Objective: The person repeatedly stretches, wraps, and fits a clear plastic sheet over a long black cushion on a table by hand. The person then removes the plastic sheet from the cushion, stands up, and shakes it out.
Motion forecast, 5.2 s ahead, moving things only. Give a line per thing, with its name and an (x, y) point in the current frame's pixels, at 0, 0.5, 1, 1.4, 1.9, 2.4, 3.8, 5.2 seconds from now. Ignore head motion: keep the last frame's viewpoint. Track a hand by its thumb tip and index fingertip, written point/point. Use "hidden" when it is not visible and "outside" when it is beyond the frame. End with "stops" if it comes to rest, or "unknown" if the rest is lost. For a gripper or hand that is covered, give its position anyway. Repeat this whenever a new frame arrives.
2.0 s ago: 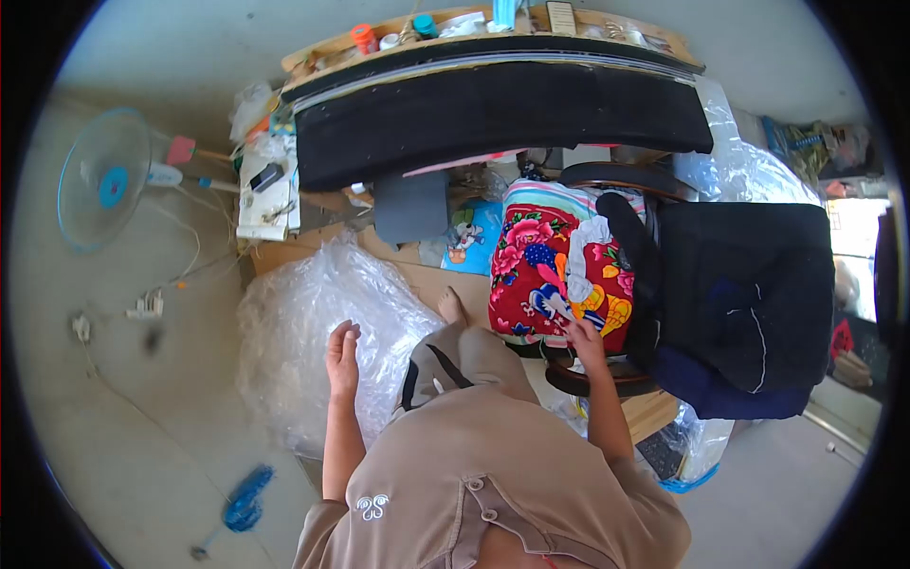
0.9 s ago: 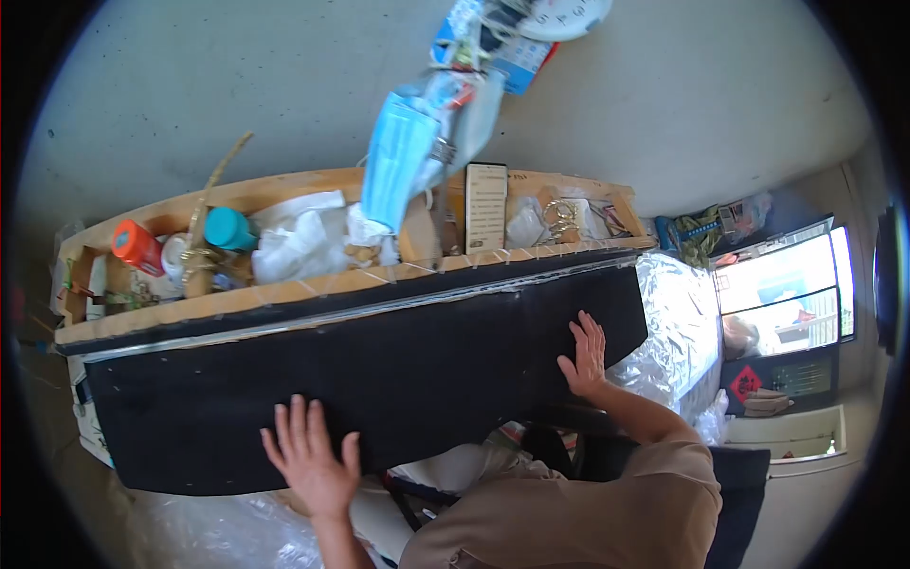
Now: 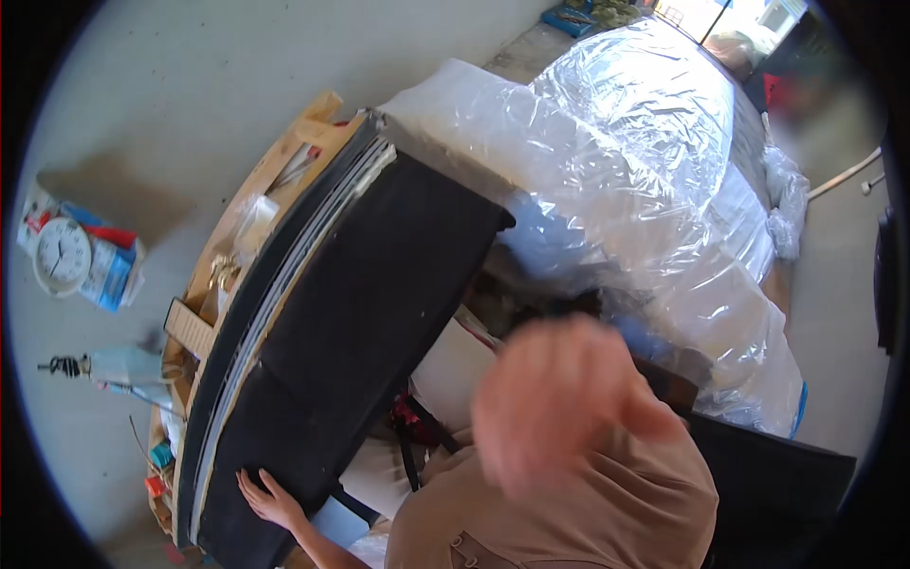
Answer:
clear plastic sheet: (626, 235) (617, 205) (588, 184) (489, 322) (423, 316) (363, 395) (332, 460) (516, 304)
left hand: (260, 474)/(241, 471) (259, 472)/(240, 472) (265, 471)/(241, 474) (365, 371)/(370, 348) (285, 350)/(300, 339) (250, 476)/(253, 471) (260, 531)/(255, 531) (251, 475)/(233, 479)
right hand: (526, 341)/(478, 345) (664, 203)/(668, 197) (632, 157)/(621, 147) (406, 410)/(396, 394) (555, 341)/(556, 320) (459, 377)/(459, 374) (415, 221)/(413, 186) (693, 306)/(691, 312)

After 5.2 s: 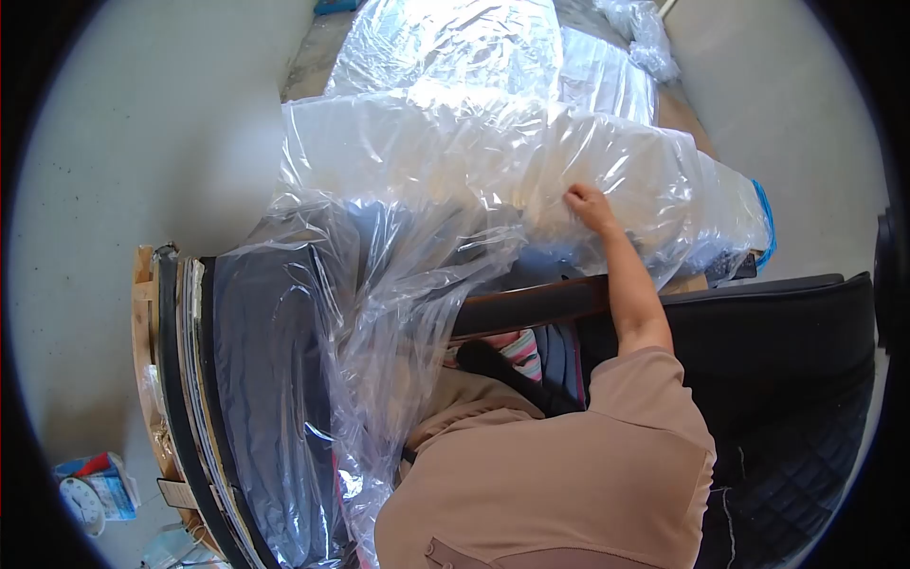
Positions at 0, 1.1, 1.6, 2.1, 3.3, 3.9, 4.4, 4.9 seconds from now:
clear plastic sheet: (391, 299) (290, 537) (321, 533) outside (337, 563) (333, 552) (343, 552) (337, 506)
left hand: (294, 568)/outside (286, 564)/(289, 566) outside outside outside outside outside outside
right hand: (568, 190)/(572, 196) (237, 380)/(240, 384) (286, 383)/(277, 380) (107, 157)/(99, 115) (239, 352)/(216, 338) (239, 325)/(226, 297) (258, 298)/(239, 272) (269, 402)/(240, 376)

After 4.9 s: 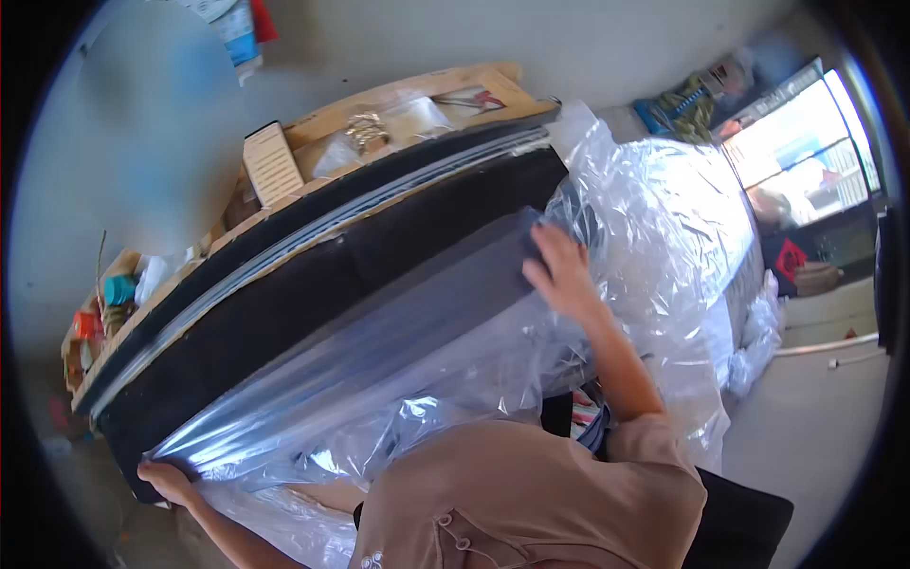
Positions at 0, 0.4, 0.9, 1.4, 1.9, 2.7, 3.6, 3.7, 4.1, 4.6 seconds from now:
clear plastic sheet: (427, 370) (335, 398) (324, 421) (445, 360) (448, 383) (332, 368) (368, 328) (373, 350) (395, 381) (436, 367)
left hand: (146, 461)/(143, 460) (155, 455)/(145, 446) (154, 458)/(154, 455) (139, 453)/(137, 452) (142, 514)/(140, 512) (123, 416)/(124, 418) (118, 411)/(118, 408) (116, 426)/(110, 422) (170, 442)/(164, 445) (237, 416)/(236, 411)
right hand: (532, 262)/(540, 226) (567, 230)/(572, 208) (558, 228)/(562, 205) (557, 258)/(569, 230) (543, 287)/(549, 258) (538, 158)/(537, 160) (548, 142)/(561, 131) (530, 163)/(538, 143) (459, 264)/(459, 265) (554, 248)/(560, 218)

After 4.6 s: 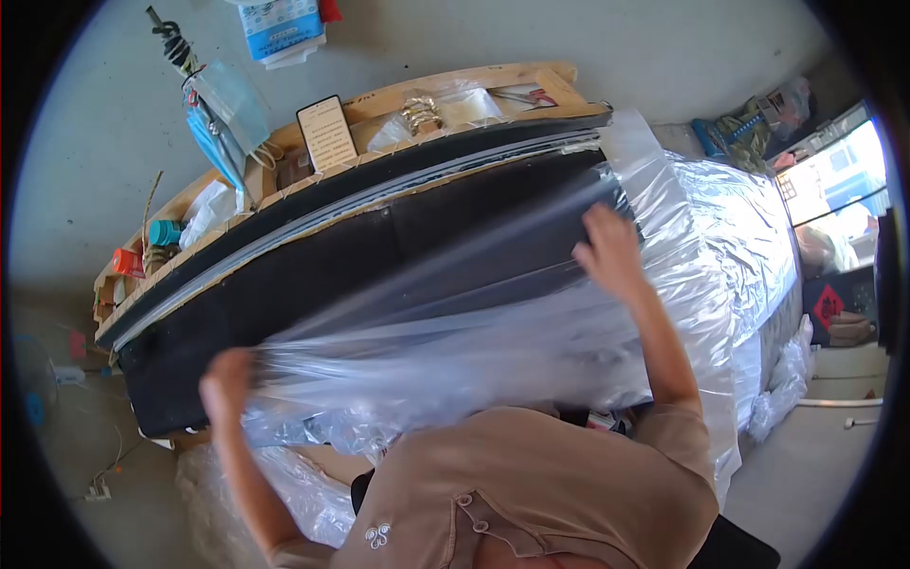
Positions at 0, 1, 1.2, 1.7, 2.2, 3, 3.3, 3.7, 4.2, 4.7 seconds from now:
clear plastic sheet: (448, 341) (459, 317) (449, 307) (451, 341) (436, 327) (435, 342) (432, 352) (339, 351) (333, 307) (410, 323)
left hand: (252, 362)/(252, 357) (164, 381)/(165, 384) (171, 383)/(171, 386) (148, 412)/(147, 414) (148, 413)/(149, 417) (140, 435)/(139, 438) (153, 469)/(148, 471) (140, 367)/(141, 366) (140, 325)/(135, 330) (145, 356)/(134, 347)
right hand: (582, 244)/(591, 215) (728, 186)/(728, 187) (629, 137)/(648, 133) (596, 208)/(600, 193) (586, 205)/(591, 197) (548, 233)/(555, 202) (546, 206)/(548, 195) (582, 151)/(584, 149) (591, 119)/(591, 124) (575, 154)/(582, 146)

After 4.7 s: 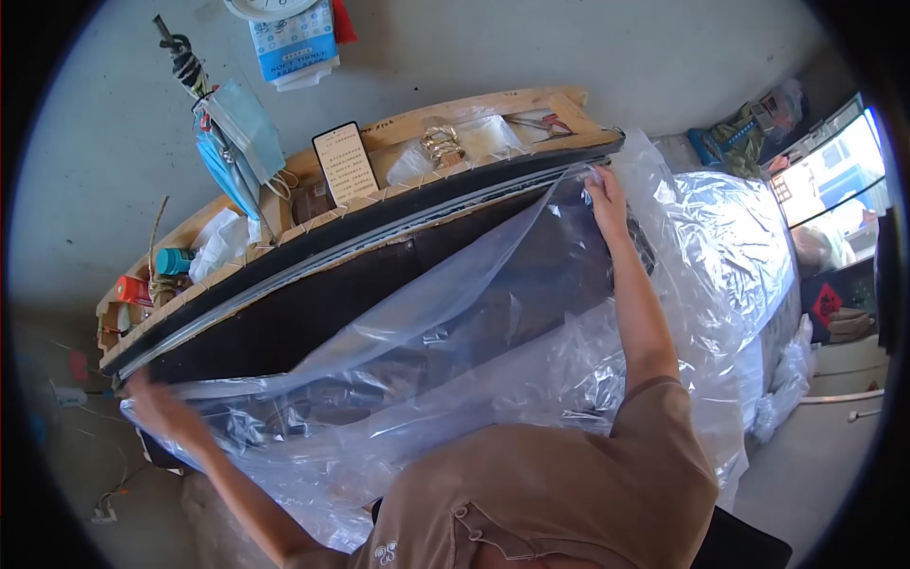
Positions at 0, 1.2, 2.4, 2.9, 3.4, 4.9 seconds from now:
clear plastic sheet: (441, 363) (467, 376) (460, 381) (389, 356) (398, 333) (506, 356)
left hand: (158, 398)/(146, 389) (194, 408)/(194, 410) (200, 475)/(195, 472) (179, 351)/(177, 352) (179, 335)/(171, 340) (258, 370)/(263, 359)
right hand: (588, 181)/(594, 172) (585, 300)/(597, 270) (547, 236)/(550, 224) (576, 169)/(578, 171) (580, 152)/(583, 156) (614, 323)/(623, 313)

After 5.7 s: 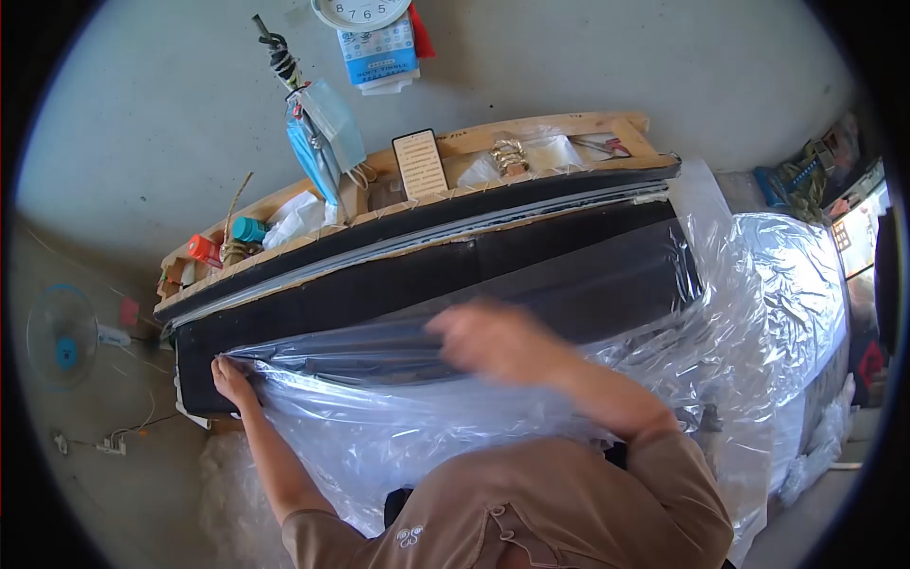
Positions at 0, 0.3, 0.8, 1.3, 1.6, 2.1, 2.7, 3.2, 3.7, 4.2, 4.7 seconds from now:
clear plastic sheet: (455, 377) (433, 395) (469, 372) (463, 364) (472, 349) (502, 351) (512, 338) (500, 347) (435, 353) (412, 328) (458, 319)
left hand: (220, 356)/(229, 355) (223, 352)/(228, 358) (233, 347)/(232, 352) (225, 350)/(229, 359) (213, 357)/(216, 365) (211, 364)/(208, 363) (211, 363)/(209, 365) (198, 389)/(196, 387) (203, 388)/(203, 384) (219, 303)/(212, 308) (174, 346)/(166, 340)
right hand: (468, 354)/(468, 336) (377, 386)/(359, 378) (822, 283)/(821, 281) (677, 341)/(680, 335) (752, 238)/(750, 244) (686, 334)/(694, 338) (664, 255)/(673, 232) (613, 265)/(621, 240) (645, 205)/(647, 202) (652, 176)/(664, 184) (647, 199)/(662, 183)

